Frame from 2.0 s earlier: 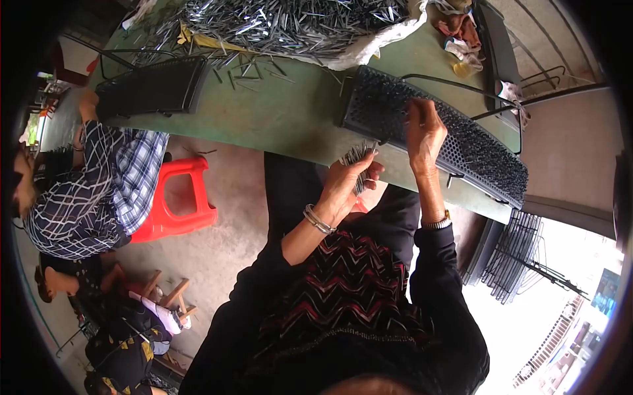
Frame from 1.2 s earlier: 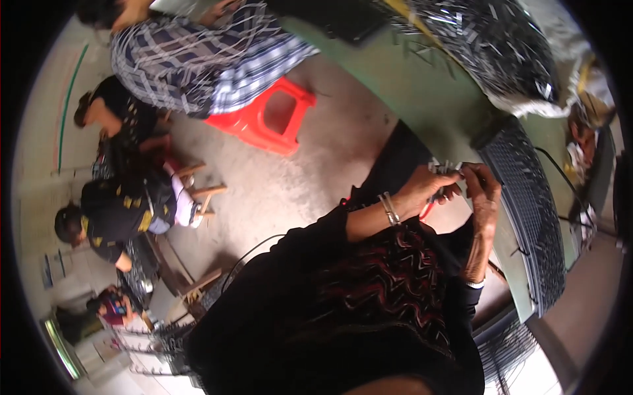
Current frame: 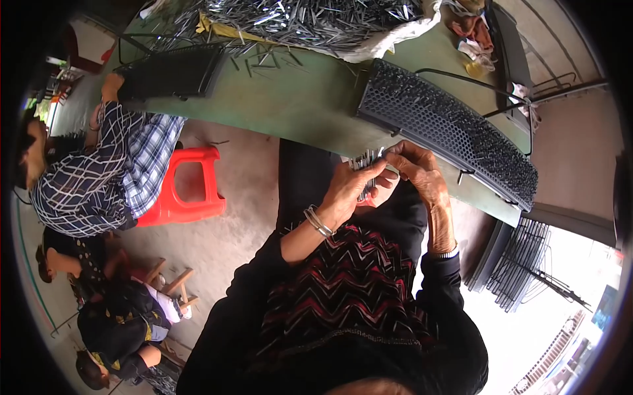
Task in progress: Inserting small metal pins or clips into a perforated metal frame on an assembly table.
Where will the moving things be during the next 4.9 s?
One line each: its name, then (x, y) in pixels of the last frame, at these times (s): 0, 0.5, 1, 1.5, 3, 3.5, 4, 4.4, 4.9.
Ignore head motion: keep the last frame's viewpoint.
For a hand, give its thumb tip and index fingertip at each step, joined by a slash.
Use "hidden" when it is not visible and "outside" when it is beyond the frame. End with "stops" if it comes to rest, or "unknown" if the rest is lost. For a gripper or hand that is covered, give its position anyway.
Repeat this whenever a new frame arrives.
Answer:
bundle of thin metal clips: (367, 166) (375, 168) (385, 152) (386, 154) (386, 152) (397, 151) (399, 152) (398, 154) (403, 157)
left hand: (385, 161)/(385, 163) (393, 164)/(393, 167) (398, 142)/(403, 148) (397, 147)/(402, 148) (404, 142)/(408, 147) (408, 144)/(413, 147) (412, 146)/(416, 149) (413, 147)/(415, 150) (419, 148)/(422, 152)
right hand: (391, 158)/(389, 158) (402, 162)/(401, 164) (448, 113)/(449, 112) (436, 104)/(438, 105) (442, 125)/(439, 124) (446, 106)/(445, 104) (433, 107)/(434, 101) (427, 121)/(431, 114) (432, 139)/(429, 140)

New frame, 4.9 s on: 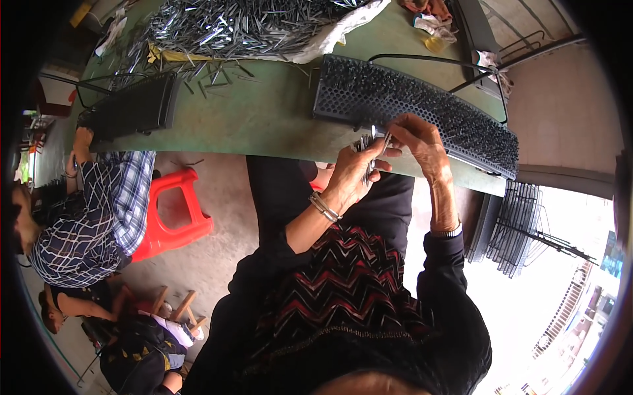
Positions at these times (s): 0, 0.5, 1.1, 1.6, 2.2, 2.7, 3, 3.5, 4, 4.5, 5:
bundle of thin metal clips: (367, 151) (371, 146) (369, 144) (371, 146) (370, 148) (372, 148) (373, 143) stops
right hand: (394, 127)/(392, 129) (415, 91)/(414, 89) (404, 96)/(404, 92) (402, 98)/(404, 89) (400, 98)/(403, 93) (395, 132)/(394, 132) (420, 108)/(416, 108) (420, 96)/(420, 92) (416, 98)/(418, 92) (413, 101)/(414, 95) (414, 102)/(417, 99)

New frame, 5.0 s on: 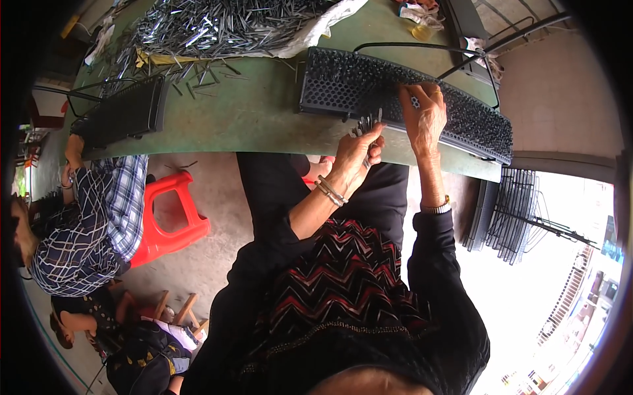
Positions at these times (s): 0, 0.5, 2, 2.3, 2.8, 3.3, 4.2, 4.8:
bundle of thin metal clips: (366, 130) (368, 131) (378, 132) (381, 133) (381, 134) (382, 135) (382, 133) (390, 136)
left hand: (380, 124)/(384, 130) (385, 128)/(389, 132) (389, 129)/(392, 133) (393, 129)/(396, 132) (394, 129)/(398, 132) (394, 128)/(400, 133) (396, 120)/(398, 126) (404, 135)/(407, 143)
right hand: (403, 89)/(406, 87) (399, 110)/(399, 103) (424, 94)/(424, 88) (413, 103)/(417, 91) (435, 104)/(434, 103) (417, 97)/(419, 94) (402, 143)/(403, 130) (413, 132)/(411, 132)

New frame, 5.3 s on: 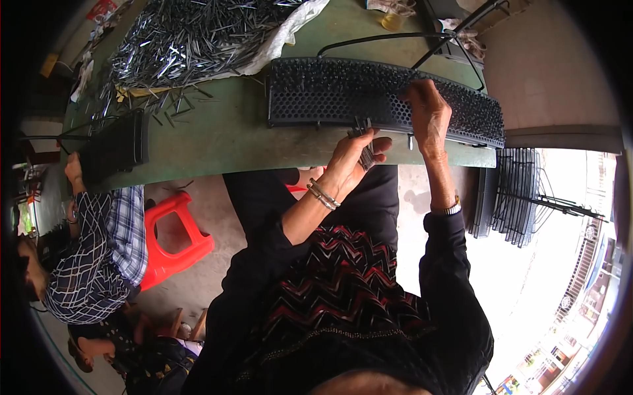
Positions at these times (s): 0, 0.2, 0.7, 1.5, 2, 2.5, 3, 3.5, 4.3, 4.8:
bundle of thin metal clips: (363, 144) (362, 145) (362, 139) (360, 138) (360, 139) (363, 136) (360, 138) (360, 137) (209, 151) (216, 159)
left hand: (370, 127)/(378, 132) (368, 128)/(376, 131) (370, 130)/(377, 133) (377, 133)/(380, 136) (374, 131)/(380, 134) (374, 131)/(380, 136) (375, 130)/(382, 135) (376, 133)/(380, 139) (209, 144)/(217, 137) (217, 152)/(224, 147)
right hand: (414, 89)/(412, 85) (410, 87)/(408, 84) (403, 91)/(401, 87) (389, 123)/(388, 116) (426, 94)/(428, 91) (410, 93)/(411, 88) (416, 111)/(417, 109) (414, 99)/(416, 92) (195, 118)/(199, 117) (223, 116)/(225, 119)

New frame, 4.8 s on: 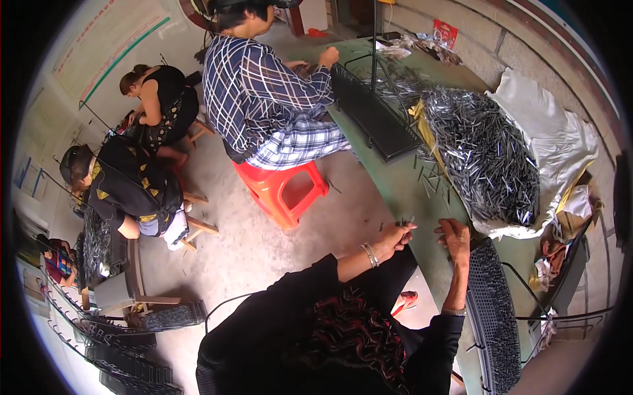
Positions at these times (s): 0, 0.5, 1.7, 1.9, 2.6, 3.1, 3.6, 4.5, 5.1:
bundle of thin metal clips: (405, 225) (402, 224) (437, 317) (437, 323) (449, 323) (460, 324) stops
left hand: (412, 225)/(415, 228) (406, 222)/(409, 224) (447, 325)/(442, 334) (444, 332)/(440, 339) (457, 331)/(454, 338) (472, 324)/(470, 331) (467, 326)/(463, 331) (469, 330)/(466, 335) (470, 332)/(465, 338)
right hand: (444, 222)/(439, 223) (425, 209)/(423, 212) (456, 326)/(451, 325) (459, 330)/(455, 330) (496, 357)/(496, 354) (502, 342)/(503, 340) (502, 341)/(504, 338) (494, 334)/(502, 332) (486, 348)/(486, 347)

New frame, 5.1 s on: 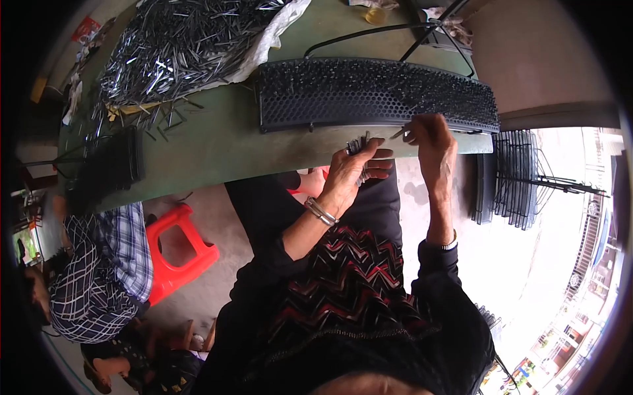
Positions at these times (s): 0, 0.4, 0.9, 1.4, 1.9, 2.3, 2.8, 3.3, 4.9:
bundle of thin metal clips: (358, 150) (362, 155) (365, 156) (359, 156) (362, 160) (364, 161) (361, 160) (358, 159) (358, 148)
left hand: (376, 140)/(383, 144) (373, 145)/(381, 146) (378, 147)/(384, 150) (376, 148)/(381, 150) (381, 153)/(386, 158) (383, 157)/(389, 167) (379, 156)/(386, 164) (375, 155)/(381, 162) (365, 132)/(375, 135)
right hand: (415, 124)/(414, 122) (431, 102)/(430, 101) (428, 102)/(428, 101) (415, 105)/(414, 100) (390, 149)/(388, 151) (396, 147)/(392, 150) (391, 150)/(388, 150) (392, 145)/(388, 147) (418, 96)/(418, 93)

